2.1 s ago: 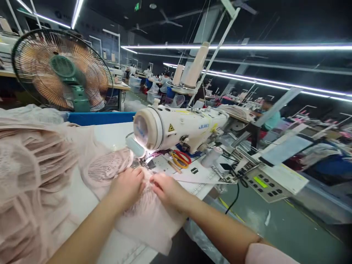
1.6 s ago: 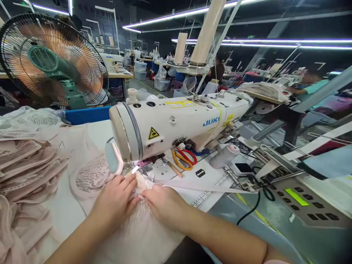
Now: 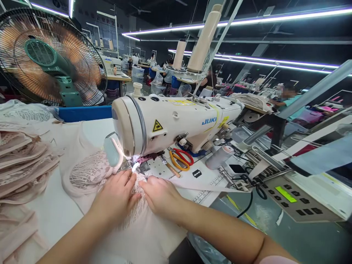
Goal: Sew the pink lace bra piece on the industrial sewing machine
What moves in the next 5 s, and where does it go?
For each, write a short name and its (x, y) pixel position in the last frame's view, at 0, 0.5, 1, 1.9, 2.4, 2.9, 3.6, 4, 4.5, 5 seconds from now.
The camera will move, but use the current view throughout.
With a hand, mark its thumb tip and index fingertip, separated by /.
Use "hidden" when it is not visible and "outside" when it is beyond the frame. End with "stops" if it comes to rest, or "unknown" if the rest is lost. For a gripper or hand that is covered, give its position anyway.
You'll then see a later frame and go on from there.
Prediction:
pink lace bra piece: (124, 199) (125, 198) (122, 195) (113, 200) (112, 185) (124, 190) (119, 182) (117, 178) (124, 180) (121, 180)
left hand: (136, 192)/(134, 175) (134, 191)/(135, 183) (129, 185)/(131, 179) (119, 185)/(119, 178) (119, 228)/(115, 189) (114, 219)/(116, 183) (109, 184)/(111, 168) (106, 176)/(110, 164) (120, 177)/(123, 175) (145, 229)/(148, 201)
right hand: (145, 193)/(141, 188) (146, 202)/(142, 191) (145, 193)/(143, 189) (150, 196)/(143, 192) (62, 231)/(68, 214) (144, 197)/(139, 196) (153, 196)/(139, 176) (153, 197)/(139, 176) (146, 200)/(149, 195) outside

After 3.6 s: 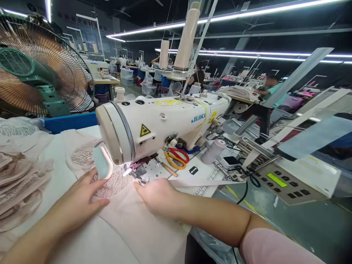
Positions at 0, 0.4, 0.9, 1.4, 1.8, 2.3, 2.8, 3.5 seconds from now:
pink lace bra piece: (115, 191) (113, 187) (120, 189) (116, 190) (115, 187) (110, 180) (104, 168) (99, 157)
left hand: (104, 195)/(106, 177) (101, 187)/(105, 173) (115, 187)/(119, 184) (146, 238)/(147, 207) (145, 248)/(152, 207) (130, 224)/(144, 203) (121, 217)/(139, 199) (132, 210)/(136, 195)
right hand: (152, 201)/(135, 182) (152, 202)/(135, 182) (144, 207)/(148, 201) outside (170, 214)/(158, 212) (163, 210)/(154, 208) (153, 203)/(144, 198) (153, 200)/(138, 188)

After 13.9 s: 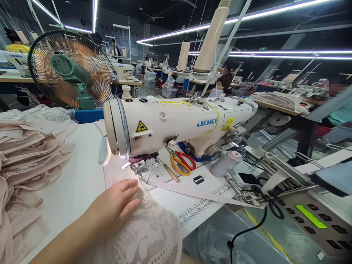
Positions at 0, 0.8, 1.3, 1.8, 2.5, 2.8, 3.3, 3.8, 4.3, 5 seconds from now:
pink lace bra piece: (140, 227) (140, 211) (134, 204) (131, 201) (109, 213) (109, 214) (109, 214) (114, 212) (109, 213) (107, 207)
left hand: (137, 198)/(142, 192) (134, 194)/(138, 184) (132, 190)/(134, 178) (132, 185)/(129, 173) (128, 203)/(136, 202) (131, 198)/(139, 197) (132, 200)/(140, 187) (121, 197)/(136, 195) (127, 196)/(138, 190) (116, 181)/(132, 178)

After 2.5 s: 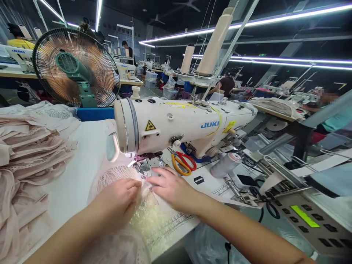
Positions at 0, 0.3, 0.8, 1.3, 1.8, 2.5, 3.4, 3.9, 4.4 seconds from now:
pink lace bra piece: (113, 209) (112, 210) (112, 210) (117, 208) (113, 209) (111, 203) (108, 204) (118, 203) (115, 196)
left hand: (131, 199)/(138, 200) (134, 195)/(142, 194) (135, 197)/(142, 185) (123, 194)/(138, 193) (129, 193)/(140, 187) (119, 178)/(134, 176) (127, 179)/(123, 186) (111, 186)/(128, 177) (126, 180)/(113, 179)
right hand: (158, 192)/(154, 195) (156, 189)/(148, 186) (152, 193)/(149, 194) (144, 191)/(145, 194) (144, 193)/(140, 190) (144, 192)/(139, 186) (144, 212)/(141, 185) (139, 203)/(133, 194) (139, 207)/(132, 196)

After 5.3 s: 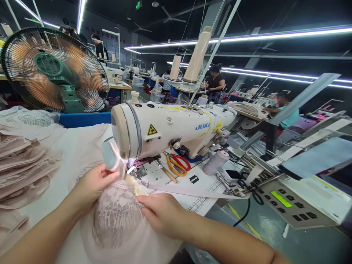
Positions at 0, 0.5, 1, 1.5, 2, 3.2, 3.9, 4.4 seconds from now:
pink lace bra piece: (115, 209) (122, 200) (118, 211) (120, 208) (122, 206) (121, 203) (120, 203) (119, 201)
right hand: (143, 211)/(136, 208) (140, 221)/(136, 205) (146, 215)/(137, 199) (148, 209)/(137, 193) (149, 206)/(139, 195) (146, 201)/(138, 187) (147, 196)/(137, 182) (151, 199)/(145, 196)

